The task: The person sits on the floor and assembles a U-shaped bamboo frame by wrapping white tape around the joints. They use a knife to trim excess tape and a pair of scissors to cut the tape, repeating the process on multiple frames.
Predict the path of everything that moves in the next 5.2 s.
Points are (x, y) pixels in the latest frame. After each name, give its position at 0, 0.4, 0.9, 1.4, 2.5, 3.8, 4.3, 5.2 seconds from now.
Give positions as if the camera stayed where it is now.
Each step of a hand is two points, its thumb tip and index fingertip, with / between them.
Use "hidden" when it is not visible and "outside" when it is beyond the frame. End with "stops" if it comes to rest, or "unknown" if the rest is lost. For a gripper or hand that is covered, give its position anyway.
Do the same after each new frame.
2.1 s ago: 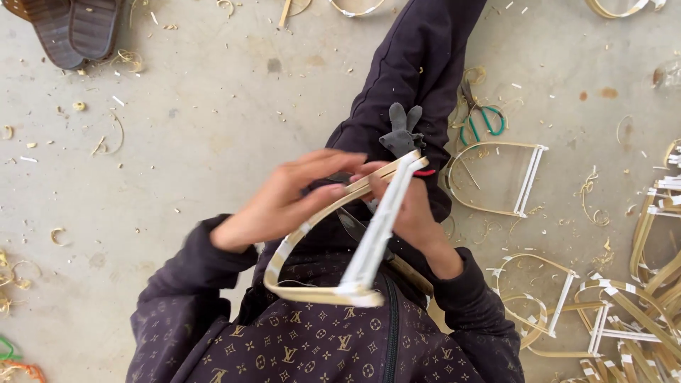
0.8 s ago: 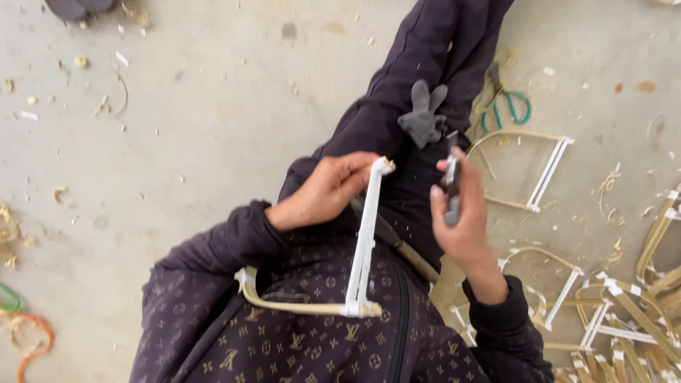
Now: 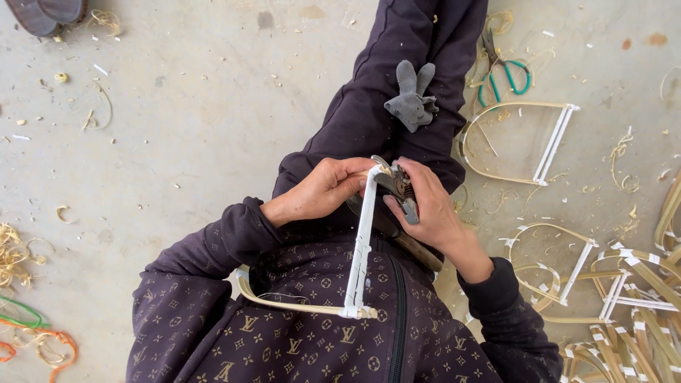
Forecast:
U-shaped bamboo frame with white taped crossbar: (335, 250) (333, 249) (361, 103) (404, 139) (328, 62) (377, 130) (345, 90) (357, 111)
red-handled pruning shears: (399, 189) (394, 177) (376, 166) stops
green-handled scissors: (498, 70) (498, 70) (498, 70) (498, 70) (496, 74) (406, 204) (449, 164) (461, 141)
left hand: (369, 184)/(387, 172) (363, 175)/(381, 162) (254, 62)/(262, 8) (360, 175)/(386, 117) (319, 148)/(339, 84) (358, 153)/(385, 95) (305, 164)/(329, 139) (338, 197)/(360, 187)
right hand: (388, 200)/(399, 162) (390, 178)/(398, 164) (411, 174)/(411, 121) (408, 145)/(399, 129) (495, 89)/(511, 69) (439, 207)/(394, 214) (439, 197)/(424, 137) (423, 159)/(468, 96)

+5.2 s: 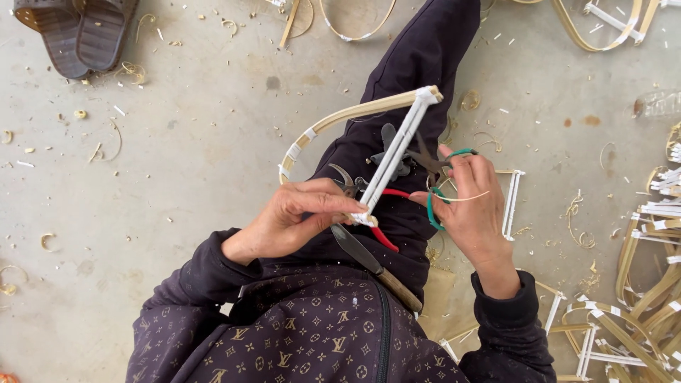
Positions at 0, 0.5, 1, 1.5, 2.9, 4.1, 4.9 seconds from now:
U-shaped bamboo frame with white taped crossbar: (362, 149) (356, 126) hidden hidden hidden hidden hidden
U-shaped bamboo frame with white taped crossbar: (498, 202) (498, 202) (498, 202) (529, 199) (389, 169) (329, 243) (369, 171)
green-handled scissors: (442, 179) (478, 185) (479, 276) (470, 275) stops
left hand: (341, 219)/(361, 209) (345, 191)/(377, 183) unknown
right hand: (410, 195)/(445, 146) (442, 191)/(457, 178) (454, 278)/(458, 283) (506, 233)/(502, 235) (396, 265)/(408, 248) (371, 184)/(392, 166) (379, 190)/(378, 161)

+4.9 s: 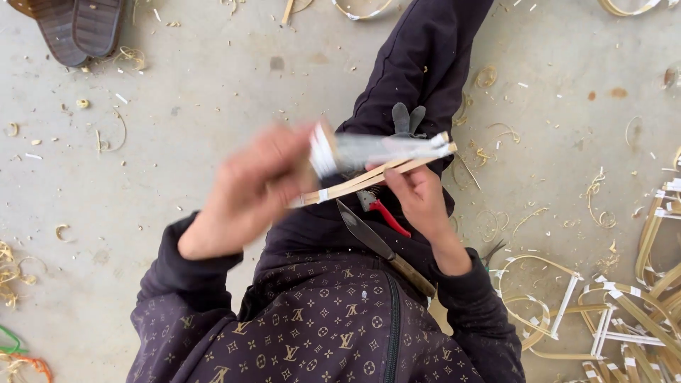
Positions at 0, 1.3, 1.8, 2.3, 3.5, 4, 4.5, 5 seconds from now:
U-shaped bamboo frame with white taped crossbar: (367, 165) (328, 261) (330, 261) (325, 269) (309, 209) (290, 185) (321, 190) (324, 184)
red-handled pruning shears: (378, 204) (530, 192) (414, 196) (392, 207) (387, 186) stops
left hand: (305, 168)/(311, 117) (356, 178)/(375, 169) (357, 182)/(374, 171) (364, 198)/(383, 189) (305, 119)/(319, 102) (308, 110)/(321, 107) (334, 107)/(346, 94) (333, 104)/(348, 90)
right hand: (386, 175)/(383, 144) (472, 179)/(494, 162) (409, 207)/(418, 166) (393, 221)/(398, 181) (442, 198)/(451, 178) (517, 260)/(523, 259) (477, 264)/(481, 266) (475, 250)/(474, 258)

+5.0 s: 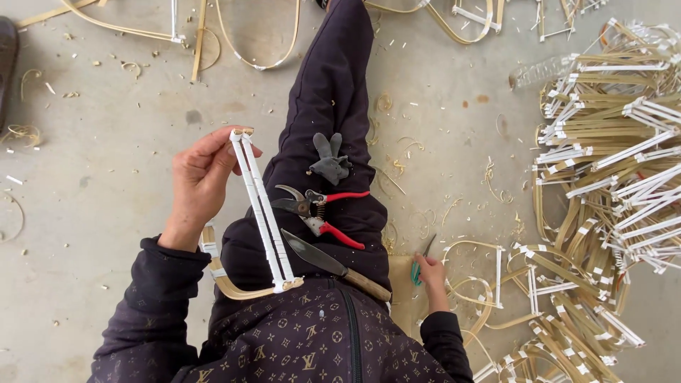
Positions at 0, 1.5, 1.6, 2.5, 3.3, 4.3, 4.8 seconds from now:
U-shaped bamboo frame with white taped crossbar: (250, 223) (254, 239) (254, 239) (266, 243) (294, 141) (290, 140) (314, 168)
green-handled scissors: (421, 263) (274, 233) (274, 233) (250, 234) (307, 153) (269, 190) (273, 247)
left hand: (237, 146)/(249, 131) (242, 159)/(252, 141) (240, 158)/(250, 140) (268, 171)/(275, 151) (236, 189)/(199, 142) (175, 153)/(141, 110) (220, 142)/(215, 106)
right hand: (416, 254)/(418, 263) (335, 255)/(343, 214) (336, 254)/(343, 215) (340, 256)/(347, 223) (346, 167)/(351, 151) (348, 198)/(366, 167) (349, 270)/(372, 224)

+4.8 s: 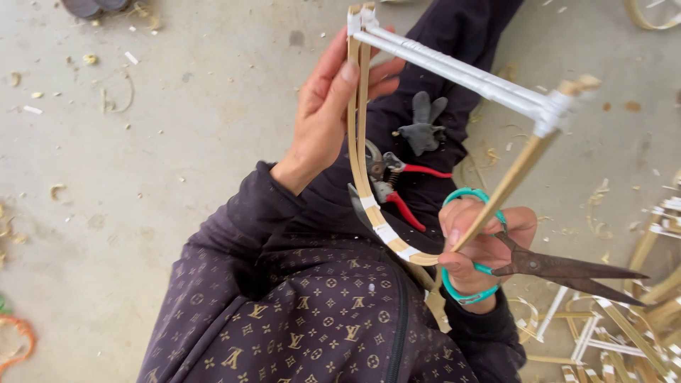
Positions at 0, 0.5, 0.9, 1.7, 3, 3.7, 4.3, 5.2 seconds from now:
U-shaped bamboo frame with white taped crossbar: (447, 138) (433, 136) (443, 140) (542, 137) (265, 99) (440, 216) (429, 219) (435, 218)
green-handled scissors: (516, 259) (463, 234) (458, 243) (572, 243) (496, 172) stops
wooden-handled knife: (388, 239) (388, 239) (388, 239) (388, 239) (367, 219) (400, 236) (363, 226) (370, 228)
left hand: (351, 74)/(358, 29) (393, 137)/(394, 119) (390, 136)/(381, 137) (314, 101)/(304, 55) (295, 139)/(305, 119) (354, 189)/(371, 184) (351, 200)/(365, 200) (339, 213)/(352, 207)
right hand: (440, 262)/(486, 224) (411, 231)/(455, 207) (417, 229)/(462, 213) (510, 225)/(547, 210) (361, 223)/(368, 195) (388, 195)/(377, 174) (364, 223)/(365, 193) (367, 214)/(365, 193)

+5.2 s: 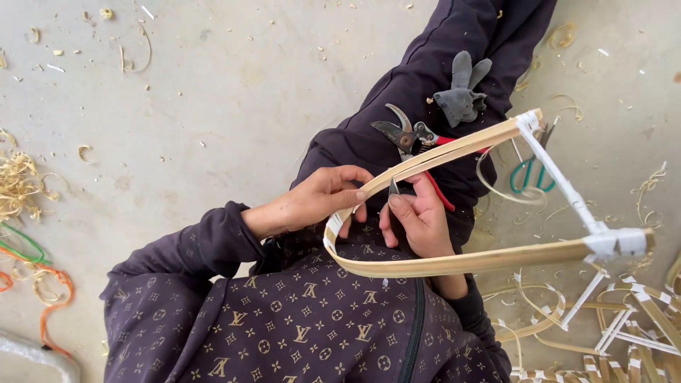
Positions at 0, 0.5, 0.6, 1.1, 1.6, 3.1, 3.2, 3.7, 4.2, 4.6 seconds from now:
U-shaped bamboo frame with white taped crossbar: (473, 207) (464, 222) (463, 208) (441, 247) (466, 240) (432, 224) (427, 228) (398, 236) (407, 238) (365, 242)
wooden-handled knife: (397, 207) (398, 206) (387, 203) (382, 208) (383, 207) (383, 206) (381, 205) (436, 207) (383, 212) (431, 207)
left hand: (363, 194)/(378, 187) (376, 178)/(385, 186) (379, 174)/(387, 181) (362, 184)/(366, 195) (379, 173)/(382, 185) (353, 195)/(355, 203) (346, 200)/(349, 209) (338, 199)/(351, 199) (367, 195)/(374, 205) (331, 201)/(339, 213)
right hand: (395, 197)/(394, 172) (399, 197)/(407, 171) (393, 199)/(401, 170) (383, 206)/(381, 185) (388, 204)/(394, 171) (387, 202)/(385, 186) (385, 205)/(384, 186) (440, 186)/(437, 177) (389, 209)/(391, 180) (419, 199)/(413, 197)

